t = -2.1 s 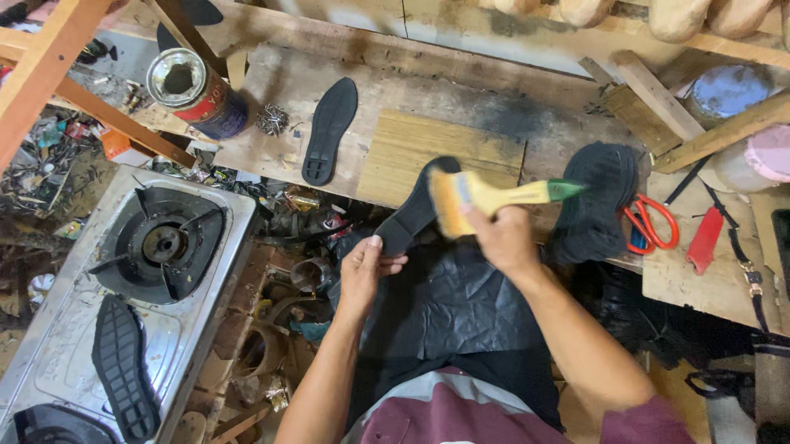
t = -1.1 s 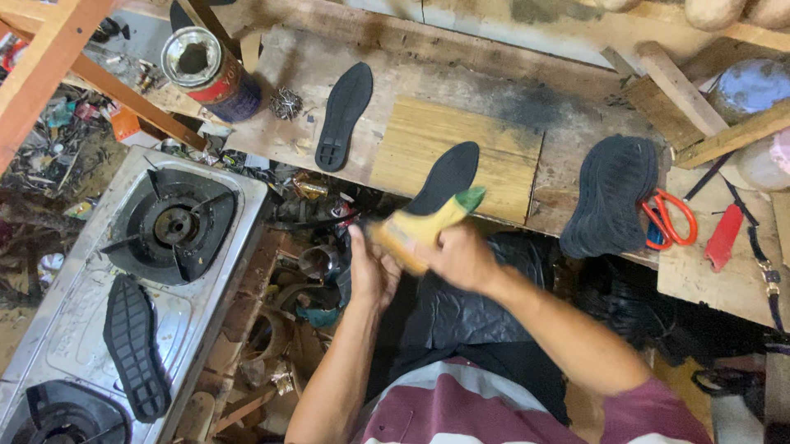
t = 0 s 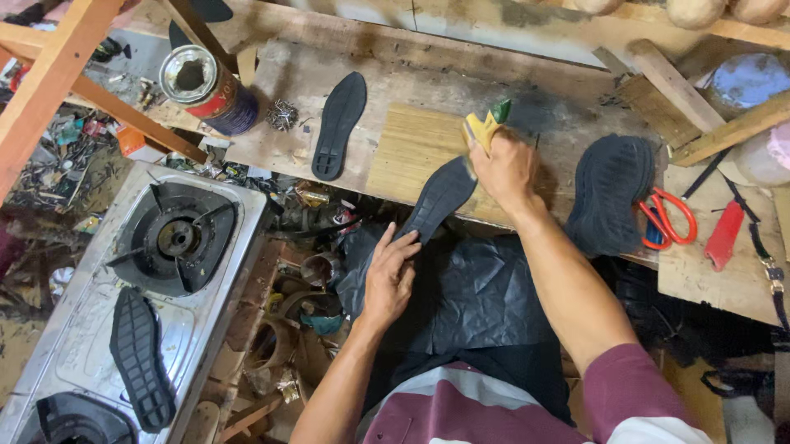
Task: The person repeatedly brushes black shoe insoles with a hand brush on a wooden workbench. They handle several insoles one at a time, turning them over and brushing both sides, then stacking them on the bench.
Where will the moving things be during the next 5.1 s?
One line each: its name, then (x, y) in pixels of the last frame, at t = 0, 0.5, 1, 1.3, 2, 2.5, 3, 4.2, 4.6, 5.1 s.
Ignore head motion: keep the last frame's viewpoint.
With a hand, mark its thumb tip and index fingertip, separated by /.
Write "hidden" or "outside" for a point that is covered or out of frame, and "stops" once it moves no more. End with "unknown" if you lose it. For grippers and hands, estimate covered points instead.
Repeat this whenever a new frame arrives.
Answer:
yellow paintbrush with green handle tip: (484, 128) (475, 181) (512, 259) (507, 291) (502, 286) (480, 280) (491, 268) (446, 258) (464, 235) (428, 264)
black rubber shoe sole: (437, 202) (435, 207) (436, 203) (522, 201) (605, 191) stops
black rubber shoe sole: (338, 125) (338, 125) (338, 125) (338, 125) (338, 125) (341, 124) (442, 205) stops
left hand: (408, 266)/(417, 248) (400, 254)/(406, 237) (410, 246)/(401, 209) (524, 230)/(521, 185) (585, 222)/(589, 200) (352, 166)/(331, 144) (406, 239)/(390, 215) (398, 235)/(409, 218) (380, 230)/(411, 219) (371, 226)/(409, 214)
right hand: (455, 148)/(466, 163) (473, 184)/(482, 176) (496, 267)/(489, 265) (492, 296)/(492, 282) (486, 293)/(493, 289) (469, 288)/(473, 281) (478, 273)/(480, 262) (433, 268)/(436, 258) (439, 253)/(442, 243) (423, 273)/(424, 256)

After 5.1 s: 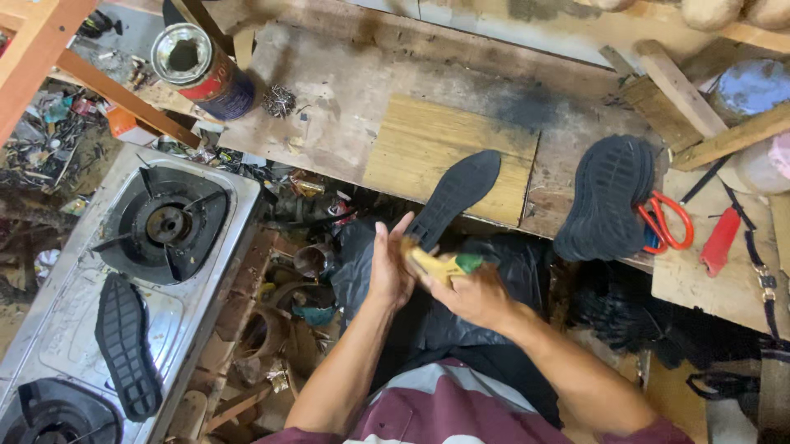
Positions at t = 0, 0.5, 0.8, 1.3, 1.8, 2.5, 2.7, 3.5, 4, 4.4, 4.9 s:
yellow paintbrush with green handle tip: (436, 264) (438, 215) (463, 153) (438, 240) (443, 240) (470, 240) (485, 188) (539, 169) (418, 212) (525, 126) (424, 238)
black rubber shoe sole: (453, 200) (448, 186) (430, 212) (445, 196) (455, 193) (452, 191) (439, 205) (450, 184) (459, 177) (456, 185) (463, 181)
left hand: (377, 223)/(415, 212) (386, 232)/(405, 219) (394, 236)/(400, 218) (400, 228)/(407, 208) (392, 219)/(413, 206) (406, 227)/(413, 209) (411, 233)/(413, 207) (411, 205)/(404, 189) (399, 206)/(408, 193) (413, 209)/(410, 193) (400, 205)/(416, 197)
right hand: (430, 274)/(431, 256) (430, 226)/(441, 224) (461, 180)/(472, 179) (428, 249)/(441, 251) (438, 249)/(441, 234) (449, 250)/(451, 232) (479, 192)/(493, 199) (505, 174)/(510, 172) (429, 206)/(430, 198) (501, 134)/(511, 138) (420, 248)/(422, 231)

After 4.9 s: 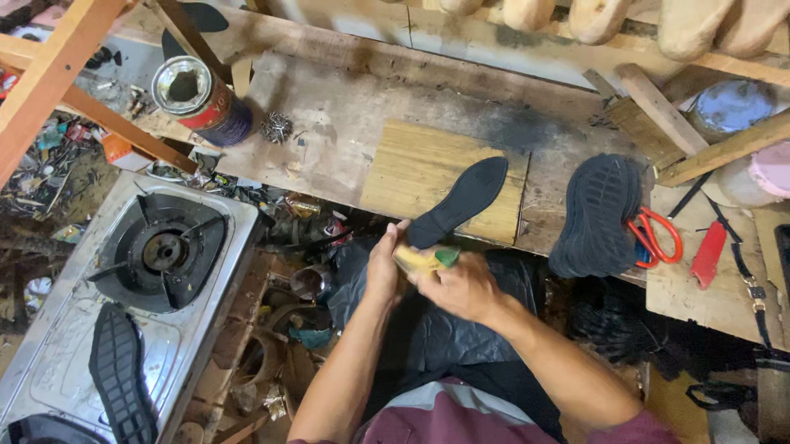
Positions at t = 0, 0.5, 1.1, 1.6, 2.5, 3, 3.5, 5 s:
yellow paintbrush with green handle tip: (422, 259) (463, 249) (586, 164) (525, 128) (526, 72) (554, 93) (506, 91) (556, 96)
black rubber shoe sole: (458, 202) (491, 171) (461, 179) (406, 173) (409, 111) stops
left hand: (397, 226)/(412, 218) (424, 248)/(416, 213) (415, 189)/(428, 197) (356, 182)/(361, 175) (368, 147)/(367, 137) (368, 151)/(367, 141) stops
right hand: (418, 269)/(420, 252) (456, 265)/(452, 246) (574, 177)/(582, 176) (508, 142)/(539, 150) (514, 73)/(519, 66) (555, 88)/(561, 86) (503, 86)/(508, 75) (553, 106)/(565, 104)

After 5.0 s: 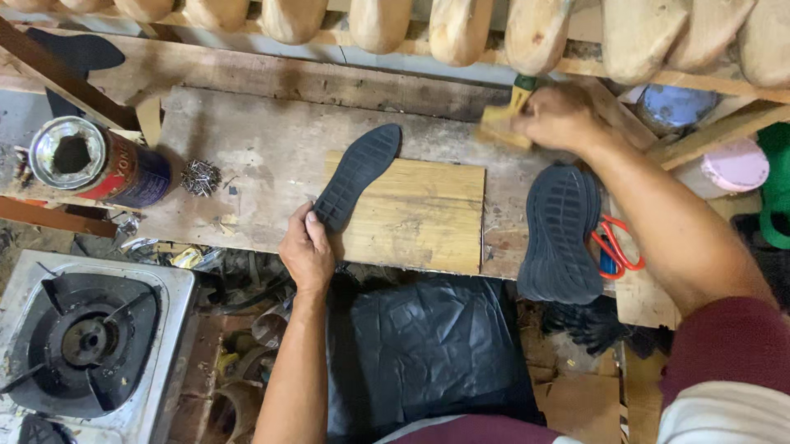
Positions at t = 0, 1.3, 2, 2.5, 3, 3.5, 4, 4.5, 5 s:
yellow paintbrush with green handle tip: (509, 117) (466, 90) (550, 89) (464, 91) (329, 62) (335, 73) (391, 76) (281, 67) (508, 101)
black rubber shoe sole: (357, 175) (348, 170) (351, 173) (352, 172) (343, 168) (335, 166) (334, 167) (336, 164) (347, 175)
left hand: (312, 212)/(309, 200) (306, 206)/(304, 195) (309, 211)/(306, 199) (309, 212)/(306, 201) (303, 206)/(299, 194) (299, 205)/(296, 194) (298, 207)/(294, 196) (299, 204)/(296, 193) (306, 217)/(302, 205)
right hand: (507, 129)/(519, 124) (445, 71)/(451, 44) (529, 75)/(543, 64) (461, 86)/(471, 74) (323, 63)/(338, 69) (332, 39)/(345, 42) (389, 38)/(389, 61) (271, 66)/(289, 67) (502, 87)/(512, 73)

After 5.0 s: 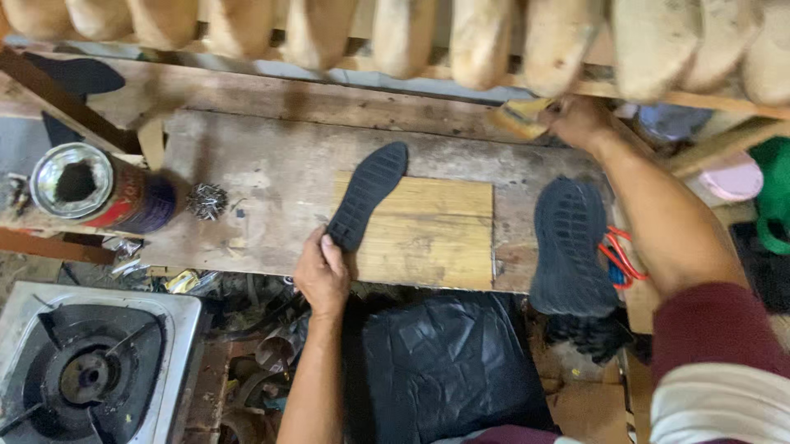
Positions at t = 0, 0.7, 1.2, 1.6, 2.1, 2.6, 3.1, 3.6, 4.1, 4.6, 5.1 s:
yellow paintbrush with green handle tip: (525, 116) (521, 167) (474, 293) (478, 301) stops
black rubber shoe sole: (367, 194) (383, 211) (410, 238) (606, 247) (587, 266) (593, 275) (601, 324) hidden hidden hidden hidden
stack of black shoe soles: (571, 248) (571, 248) (571, 248) (571, 248) (540, 254) (547, 260) (556, 293) (543, 399) (525, 376) (574, 432) outside
left hand: (326, 238)/(321, 226) (354, 248)/(338, 233) (396, 270)/(382, 246) (576, 301)/(555, 268) (562, 283)/(545, 264) (600, 277)/(564, 251) (609, 331)/(588, 293) (568, 441)/(556, 363) (562, 417)/(528, 356) (586, 404)/(586, 378) outside/(580, 431)
right hand: (520, 103)/(528, 89) (525, 178)/(540, 176) (472, 324)/(469, 311) (528, 410)/(528, 391) (610, 315)/(611, 292) (611, 287)/(593, 273) (621, 344)/(642, 302) outside/(604, 368) outside/(592, 367) outside/(652, 429) outside

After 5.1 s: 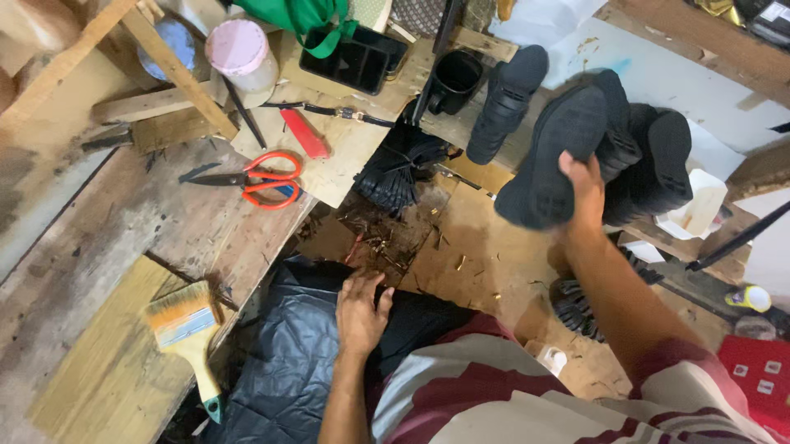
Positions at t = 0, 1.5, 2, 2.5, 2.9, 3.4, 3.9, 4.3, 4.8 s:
stack of black shoe soles: (553, 158) (527, 114) (527, 114) (527, 114) (527, 114) (527, 114) (527, 114) (527, 114) hidden
stack of black shoe soles: (616, 123) (616, 123) (594, 135) (596, 127) (592, 123) (486, 239) (443, 264) (382, 246) (135, 321)
left hand: (390, 290)/(381, 276) (376, 292)/(371, 279) (375, 298)/(371, 284) (371, 301)/(367, 287) (370, 305)/(366, 291) (401, 293)/(425, 281) (426, 279)/(422, 266) (397, 290)/(369, 247) (184, 348)/(150, 330)
right hand: (564, 158)/(567, 139) (582, 90)/(551, 76) (538, 184)/(557, 152) (556, 195)/(554, 162) (561, 190)/(562, 162) (515, 251)/(496, 211) (428, 361)/(415, 348) (419, 254)/(410, 216) (346, 301)/(323, 262)

